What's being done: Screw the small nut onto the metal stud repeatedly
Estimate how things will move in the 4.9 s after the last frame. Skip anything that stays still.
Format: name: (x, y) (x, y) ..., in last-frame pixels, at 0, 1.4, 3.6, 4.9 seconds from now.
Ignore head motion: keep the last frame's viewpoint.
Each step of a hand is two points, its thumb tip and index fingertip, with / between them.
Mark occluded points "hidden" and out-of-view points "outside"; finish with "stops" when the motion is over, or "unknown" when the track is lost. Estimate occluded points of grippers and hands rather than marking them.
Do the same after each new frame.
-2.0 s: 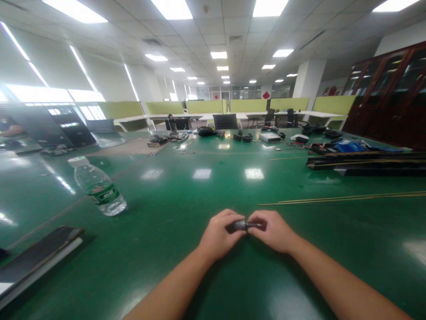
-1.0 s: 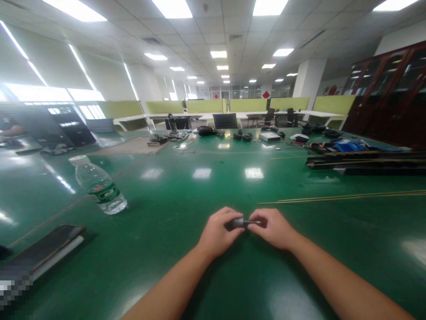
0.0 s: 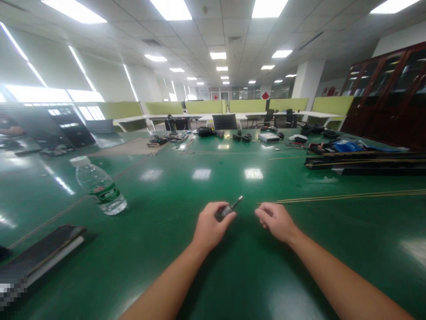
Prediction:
metal stud with round collar: (227, 212) (57, 300) (142, 237) (238, 214)
left hand: (234, 215)/(230, 207) (200, 254)/(206, 238) (162, 233)/(152, 228) (244, 222)/(240, 216)
right hand: (257, 210)/(261, 220) (251, 225)/(257, 229) (248, 237)/(249, 235) (248, 233)/(239, 213)

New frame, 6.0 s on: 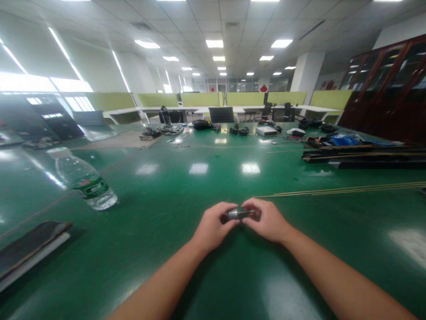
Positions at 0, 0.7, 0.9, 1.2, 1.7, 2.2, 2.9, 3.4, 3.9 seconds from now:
right hand: (246, 220)/(242, 210) (246, 220)/(240, 216) (246, 219)/(241, 212) (244, 219)/(242, 218) (245, 219)/(242, 219) (245, 220)/(242, 218) (245, 220)/(244, 218) (246, 219)/(244, 217) (248, 217)/(246, 215)

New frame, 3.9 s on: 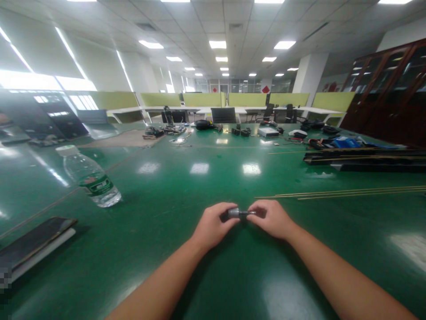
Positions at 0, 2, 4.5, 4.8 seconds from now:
metal stud with round collar: (234, 213) (60, 285) (138, 226) (229, 210)
left hand: (237, 220)/(238, 208) (186, 257)/(193, 240) (159, 228)/(154, 217) (230, 215)/(228, 210)
right hand: (249, 217)/(248, 215) (246, 220)/(247, 220) (244, 230)/(244, 227) (246, 229)/(254, 227)

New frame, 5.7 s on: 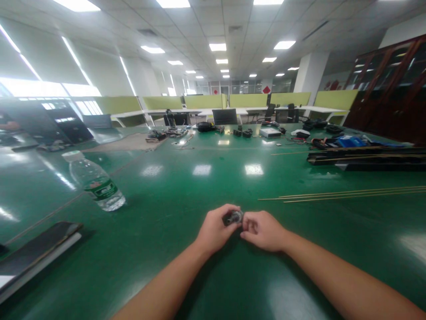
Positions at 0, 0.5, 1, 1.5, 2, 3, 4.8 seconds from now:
metal stud with round collar: (236, 217) (236, 215) (233, 211) (230, 214) (232, 218) (234, 220) (205, 202)
left hand: (239, 223)/(241, 211) (243, 224)/(241, 212) (241, 220)/(237, 213) (235, 220)/(235, 210) (237, 223)/(237, 213) (239, 225)/(241, 215) (213, 204)/(210, 199)
right hand: (244, 236)/(247, 233) (244, 242)/(249, 237) (243, 241)/(251, 239) (248, 226)/(244, 216) (247, 226)/(242, 216) (245, 224)/(243, 221) (248, 215)/(248, 214)

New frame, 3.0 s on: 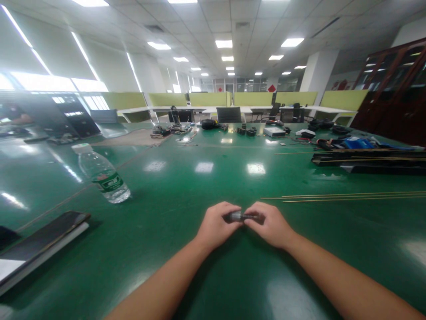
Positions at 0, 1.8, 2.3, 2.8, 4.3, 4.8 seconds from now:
metal stud with round collar: (236, 216) (208, 198) (162, 223) (71, 272) (71, 272) (111, 245)
left hand: (241, 222)/(243, 212) (216, 200)/(212, 195) unknown
right hand: (247, 221)/(245, 218) (250, 213)/(250, 212) (249, 215)/(248, 214) (249, 217)/(249, 217) (244, 233)/(245, 231) (244, 235)/(245, 231)

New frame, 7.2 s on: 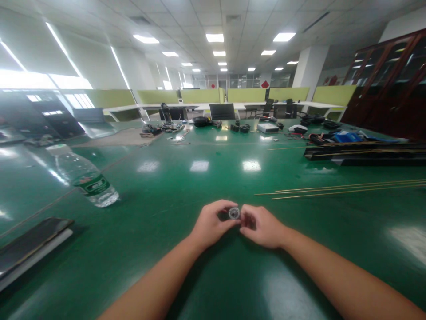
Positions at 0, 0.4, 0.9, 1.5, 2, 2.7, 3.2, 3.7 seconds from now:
right hand: (244, 230)/(244, 226) (245, 226)/(245, 226) (247, 221)/(242, 224) (249, 218)/(241, 207) (245, 220)/(239, 214) (244, 221)/(241, 220) (244, 220)/(242, 220) (244, 218)/(243, 217)

